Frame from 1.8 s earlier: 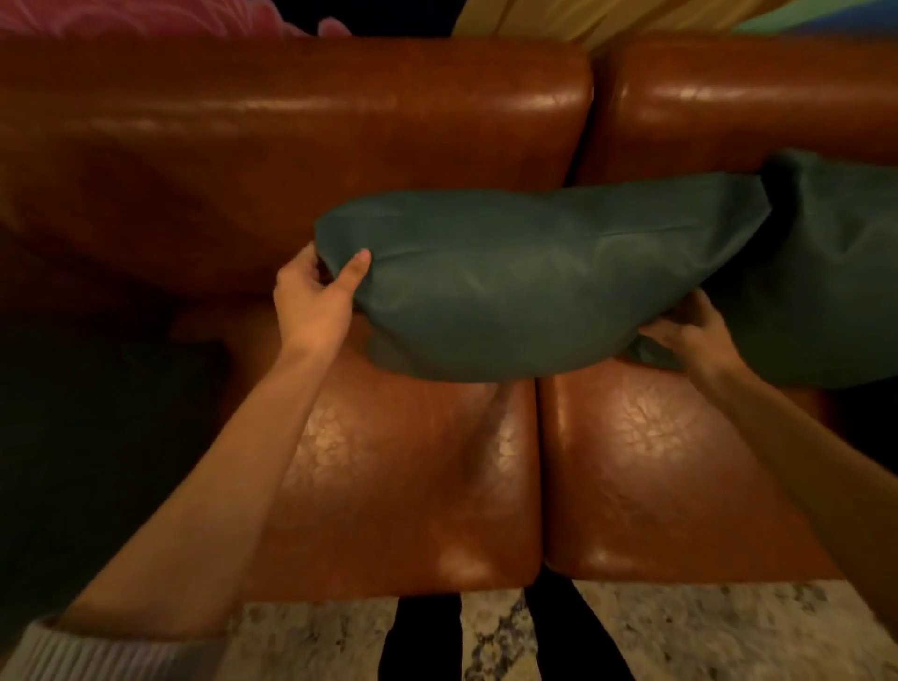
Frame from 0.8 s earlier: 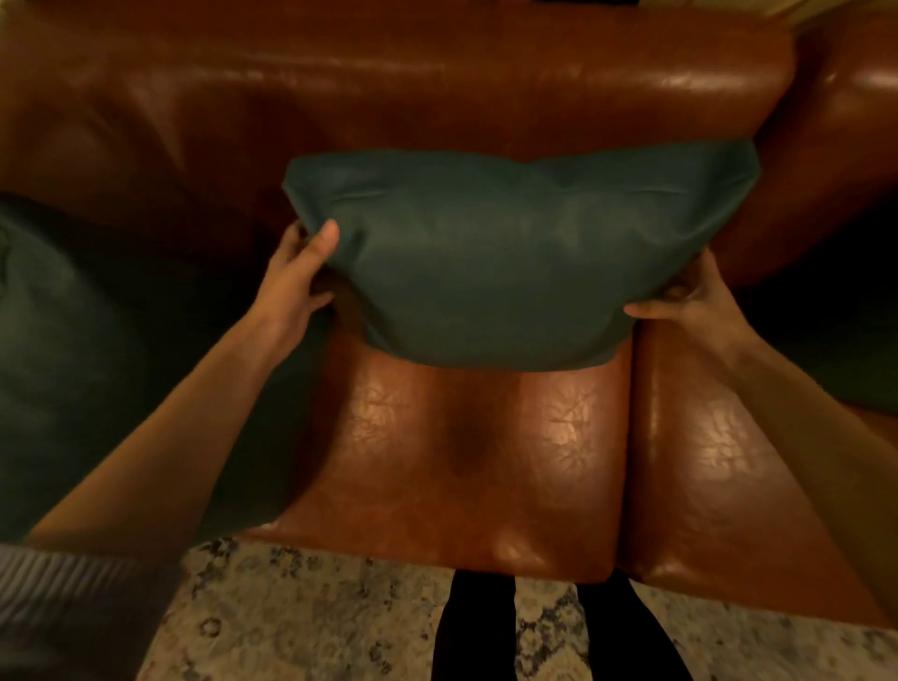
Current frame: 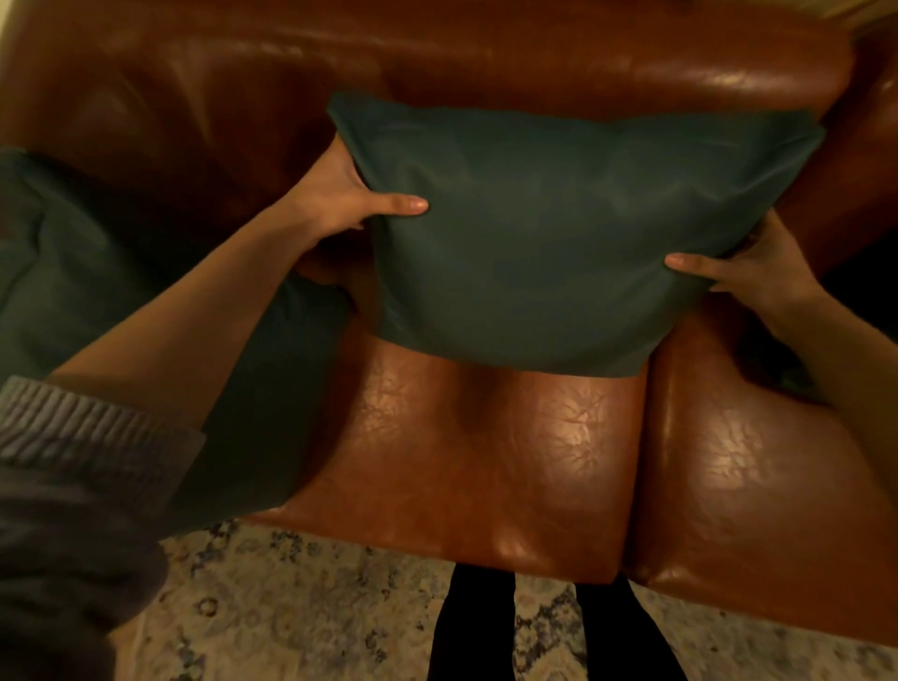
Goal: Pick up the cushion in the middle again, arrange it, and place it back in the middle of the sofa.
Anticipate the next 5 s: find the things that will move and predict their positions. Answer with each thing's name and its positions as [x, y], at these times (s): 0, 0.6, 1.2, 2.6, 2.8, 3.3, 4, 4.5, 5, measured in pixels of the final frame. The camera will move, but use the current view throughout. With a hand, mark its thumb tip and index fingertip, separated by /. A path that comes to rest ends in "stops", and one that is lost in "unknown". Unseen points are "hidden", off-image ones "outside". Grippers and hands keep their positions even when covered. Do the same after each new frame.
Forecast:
teal leather cushion: [540, 236] [563, 252] [565, 250] [548, 242] [549, 242] [550, 242] [542, 253] [516, 251] [516, 251]
left hand: [426, 206]/[384, 124] [385, 97]/[406, 129] [371, 97]/[403, 125] [535, 253]/[528, 122] [522, 251]/[523, 115] [497, 238]/[503, 102] [486, 259]/[498, 129] [690, 354]/[725, 311] outside
right hand: [667, 260]/[714, 193] [775, 194]/[778, 190] [805, 221]/[789, 212] [577, 281]/[607, 149] [597, 273]/[655, 135] [636, 261]/[690, 129] [642, 283]/[693, 152] [760, 403]/[778, 350] outside

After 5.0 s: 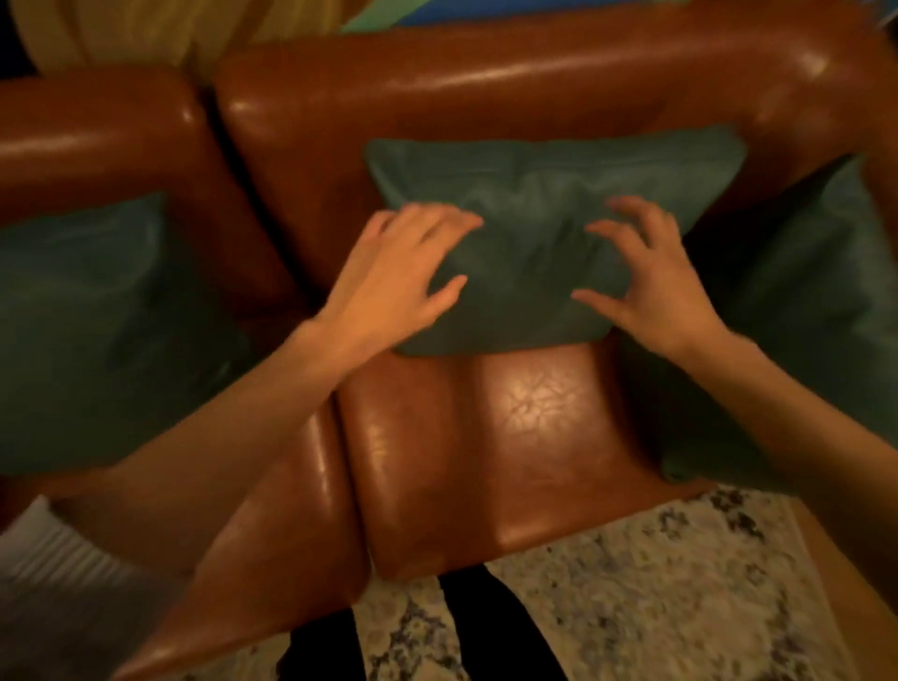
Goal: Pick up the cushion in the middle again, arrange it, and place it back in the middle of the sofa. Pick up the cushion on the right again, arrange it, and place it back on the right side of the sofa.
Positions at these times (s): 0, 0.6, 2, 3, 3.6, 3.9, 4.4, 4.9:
teal leather cushion: [540, 241] [528, 255] [480, 237] [497, 233] [773, 329] stops
teal leather cushion: [793, 316] [793, 316] [793, 316] [793, 316] [793, 316] [793, 316] [793, 316] outside
left hand: [468, 280]/[475, 215] [449, 266]/[430, 192] [463, 197]/[440, 139] [381, 250]/[319, 233] [346, 342]/[352, 350] [507, 378]/[524, 382] [704, 327]/[705, 297] [749, 317]/[741, 229]
right hand: [577, 298]/[595, 230] [603, 254]/[621, 173] [503, 175]/[507, 124] [580, 205]/[583, 198] [603, 263]/[614, 261] [623, 376]/[615, 384] [809, 494]/[821, 508] [840, 476]/[876, 482]

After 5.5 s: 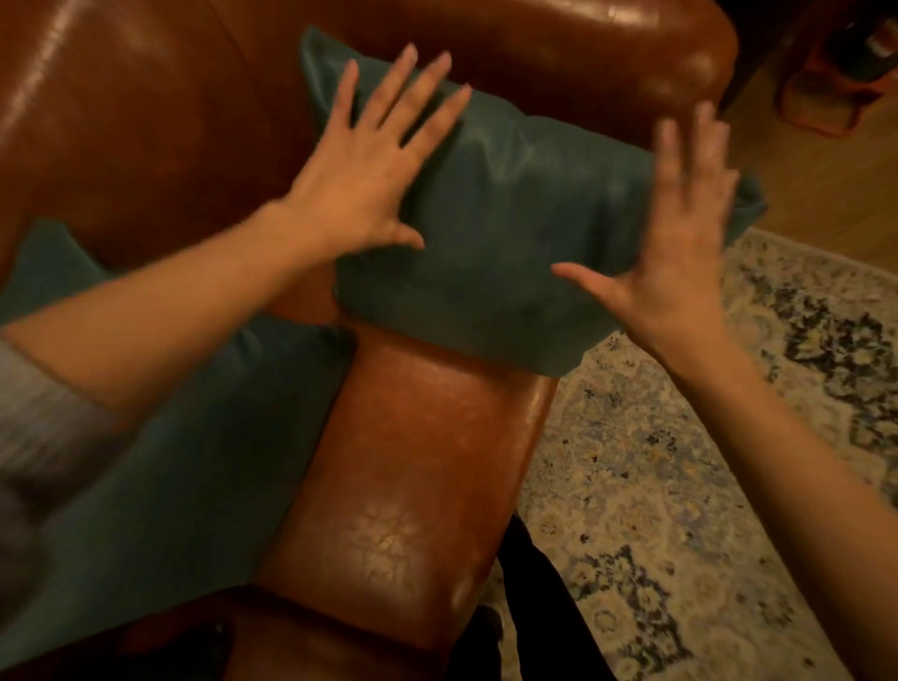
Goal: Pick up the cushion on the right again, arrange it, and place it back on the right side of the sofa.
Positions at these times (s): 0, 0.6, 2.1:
teal leather cushion: [512, 232] [500, 213] [508, 227]
left hand: [419, 252]/[457, 88] [414, 178]/[434, 39] [416, 183]/[442, 62]
right hand: [552, 257]/[668, 127] [526, 214]/[576, 75] [561, 190]/[592, 127]

